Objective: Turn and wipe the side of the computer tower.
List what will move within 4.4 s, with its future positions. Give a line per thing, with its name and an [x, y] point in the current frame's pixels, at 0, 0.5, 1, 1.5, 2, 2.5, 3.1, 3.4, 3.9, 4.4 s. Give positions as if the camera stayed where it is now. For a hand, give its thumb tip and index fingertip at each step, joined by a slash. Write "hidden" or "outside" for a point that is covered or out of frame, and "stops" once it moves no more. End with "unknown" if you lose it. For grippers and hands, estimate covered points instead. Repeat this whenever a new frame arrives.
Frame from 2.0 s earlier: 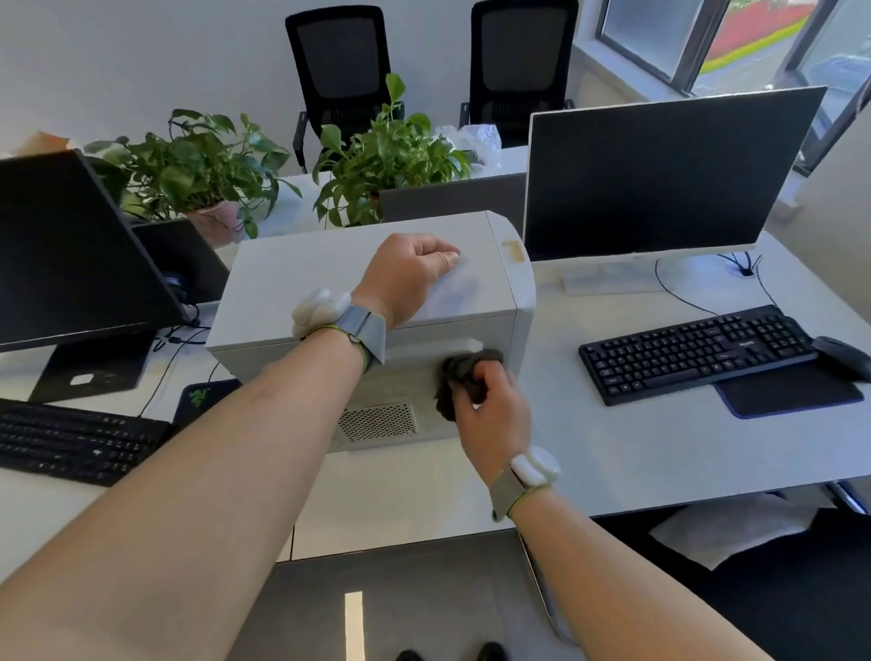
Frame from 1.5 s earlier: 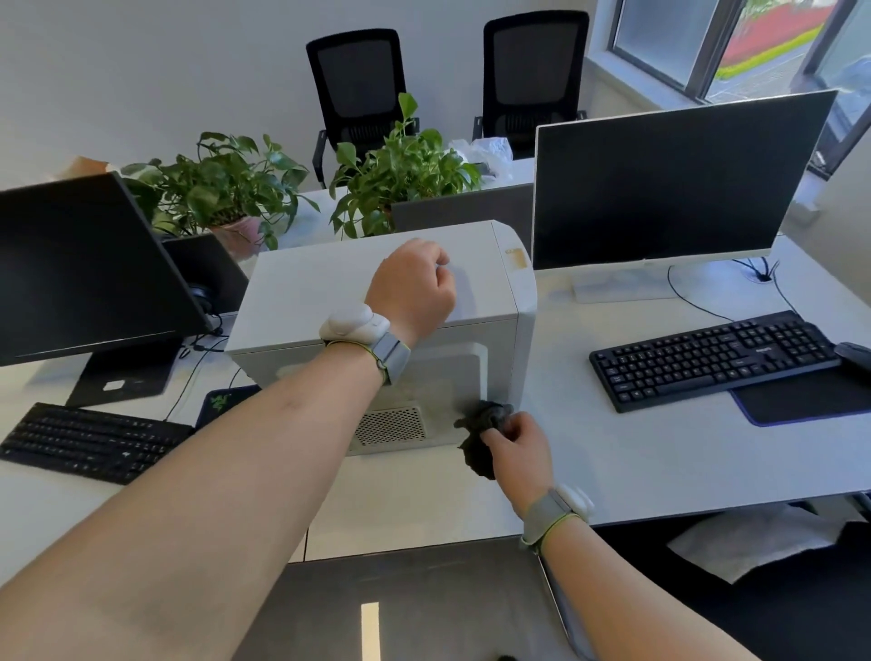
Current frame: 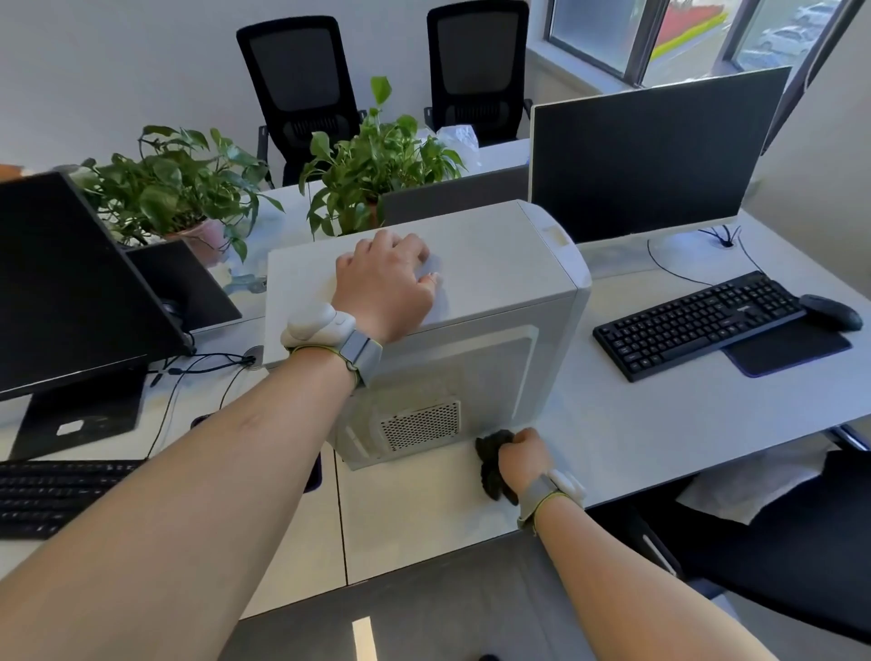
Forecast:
dark gray cloth: [494, 462] [457, 419] [513, 383] [504, 368] [465, 375] [436, 386] [453, 383] [501, 367] [451, 378] [382, 392]
left hand: [430, 268]/[425, 255] [431, 268]/[426, 256] [431, 269]/[425, 256] [431, 269]/[425, 258] [431, 268]/[426, 257] [434, 268]/[428, 258] [427, 264]/[425, 259] [390, 250]/[398, 243] [387, 290]/[391, 265] [388, 290]/[391, 263]
right hand: [512, 449]/[511, 446] [471, 412]/[484, 412] [530, 356]/[523, 346] [521, 369]/[536, 369] [460, 381]/[478, 373] [430, 400]/[445, 387] [443, 386]/[463, 375] [483, 366]/[511, 369] [446, 381]/[470, 369] [379, 396]/[397, 379]

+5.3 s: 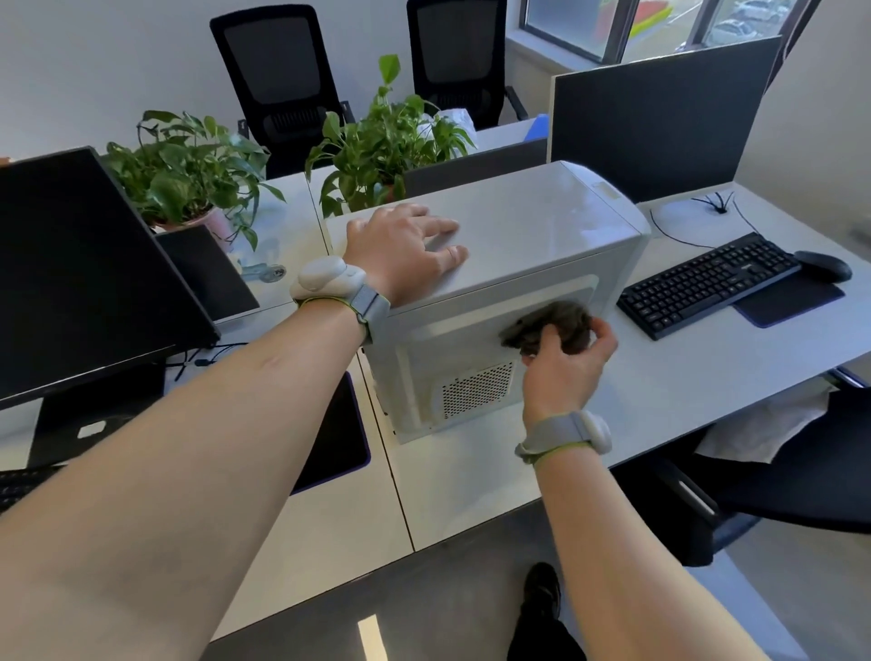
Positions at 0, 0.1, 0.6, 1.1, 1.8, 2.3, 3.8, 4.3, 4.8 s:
dark gray cloth: [548, 328] [539, 326] [538, 353] [509, 373] [435, 377] [416, 414] [409, 468] [394, 404] [398, 440]
right hand: [549, 326]/[586, 313] [525, 327]/[563, 316] [525, 365]/[543, 337] [499, 369]/[505, 362] [425, 367]/[449, 370] [409, 407]/[423, 404] [408, 459]/[403, 469] [408, 408]/[405, 404] [403, 437]/[401, 432]

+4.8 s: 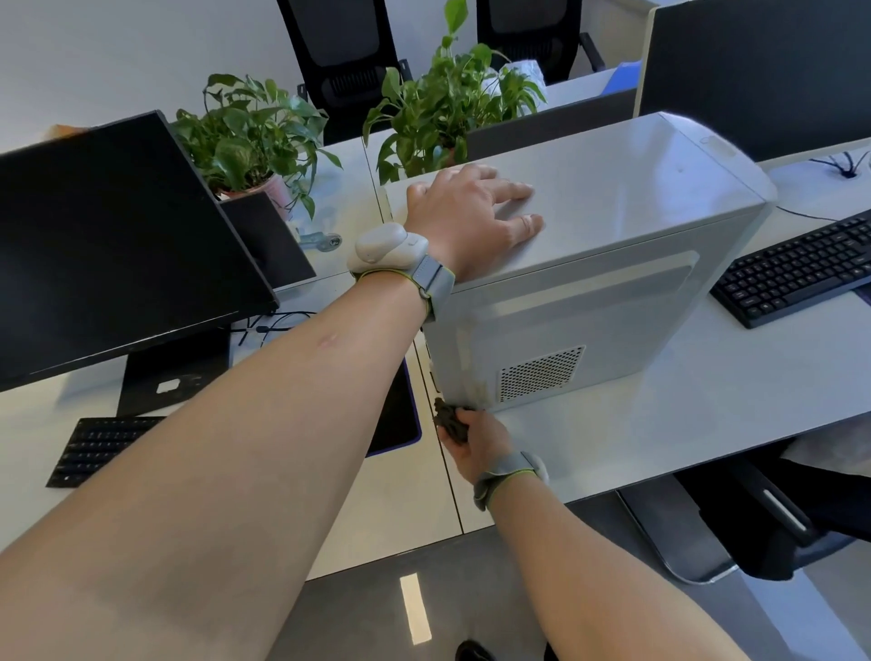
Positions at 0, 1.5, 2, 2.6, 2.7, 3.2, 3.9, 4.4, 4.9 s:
dark gray cloth: [450, 420] [472, 437] [499, 422] [586, 384] [546, 397] [517, 407] [534, 392] [520, 393] [514, 410]
right hand: [456, 418]/[454, 412] [488, 439]/[481, 441] [503, 432]/[503, 422] [569, 401]/[578, 384] [533, 412]/[541, 399] [524, 422]/[523, 399] [527, 412]/[527, 396] [514, 404]/[525, 390] [510, 408]/[514, 420]

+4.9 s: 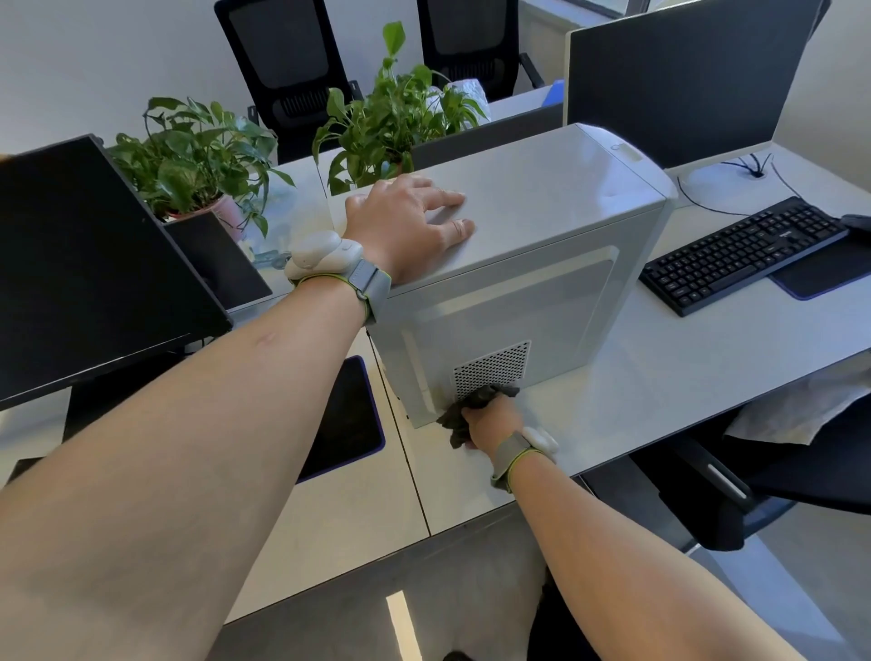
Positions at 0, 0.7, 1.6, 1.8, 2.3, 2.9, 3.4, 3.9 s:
dark gray cloth: [471, 409] [504, 392] [460, 377] [467, 415] [435, 394] [492, 352] [477, 381] [505, 266]
right hand: [467, 407]/[471, 418] [496, 393]/[504, 391] [460, 373]/[473, 366] [466, 409]/[470, 405] [434, 398]/[444, 388] [460, 372]/[485, 353] [484, 372]/[484, 367] [476, 281]/[497, 275]

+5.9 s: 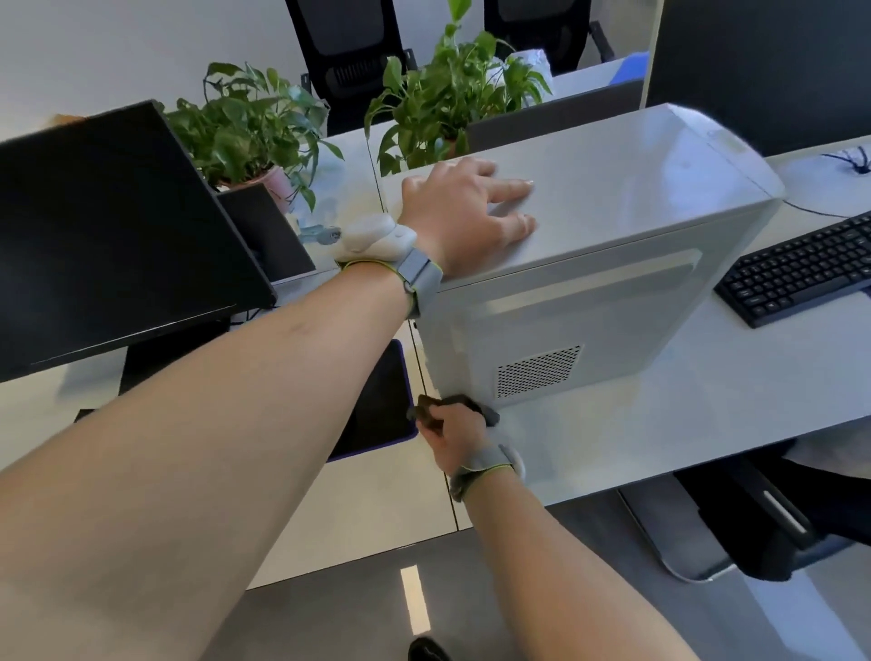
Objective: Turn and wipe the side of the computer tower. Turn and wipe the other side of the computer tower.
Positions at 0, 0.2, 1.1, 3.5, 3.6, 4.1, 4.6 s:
white computer tower: [572, 259] [555, 262] [555, 264] [561, 283] [557, 285] [559, 284] [557, 268]
dark gray cloth: [449, 409] [438, 382] [640, 154] [639, 301] [634, 299] [624, 181] [541, 103]
left hand: [532, 211]/[531, 182] [536, 210]/[534, 177] [530, 177]/[489, 151] [485, 179]/[469, 195] [483, 170]/[461, 181] [533, 192]/[509, 194] [563, 222]/[504, 237]
right hand: [430, 416]/[441, 408] [436, 391]/[429, 374] [651, 135]/[661, 133] [654, 244]/[673, 265] [650, 248]/[682, 270] [648, 167]/[629, 155] [555, 102]/[568, 99]

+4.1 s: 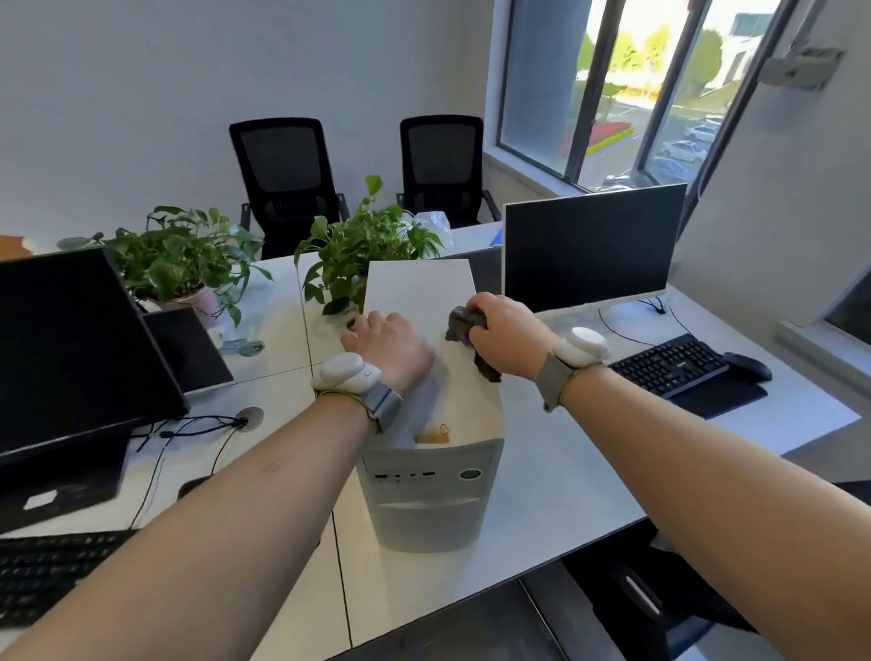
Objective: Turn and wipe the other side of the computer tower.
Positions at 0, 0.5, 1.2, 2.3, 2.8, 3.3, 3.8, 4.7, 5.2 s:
white computer tower: [429, 402] [432, 388] [462, 380] [459, 383] [463, 378] stops
dark gray cloth: [465, 333] [421, 270] [532, 295] [411, 368] [389, 381] [392, 382] [545, 360] [588, 390] [577, 391]
left hand: [409, 335]/[395, 334] [428, 358]/[389, 366] [417, 327]/[415, 304] [373, 313]/[393, 302] [374, 309]/[393, 307] [391, 321]/[411, 311] [418, 328]/[426, 316] [471, 327]/[470, 308] [471, 327]/[471, 308]
right hand: [477, 326]/[469, 316] [429, 272]/[441, 268] [554, 310]/[552, 315] [389, 357]/[395, 355] [391, 388]/[382, 375] [386, 389]/[385, 382] [536, 365]/[537, 358] [598, 367]/[602, 372] [584, 366]/[592, 380]

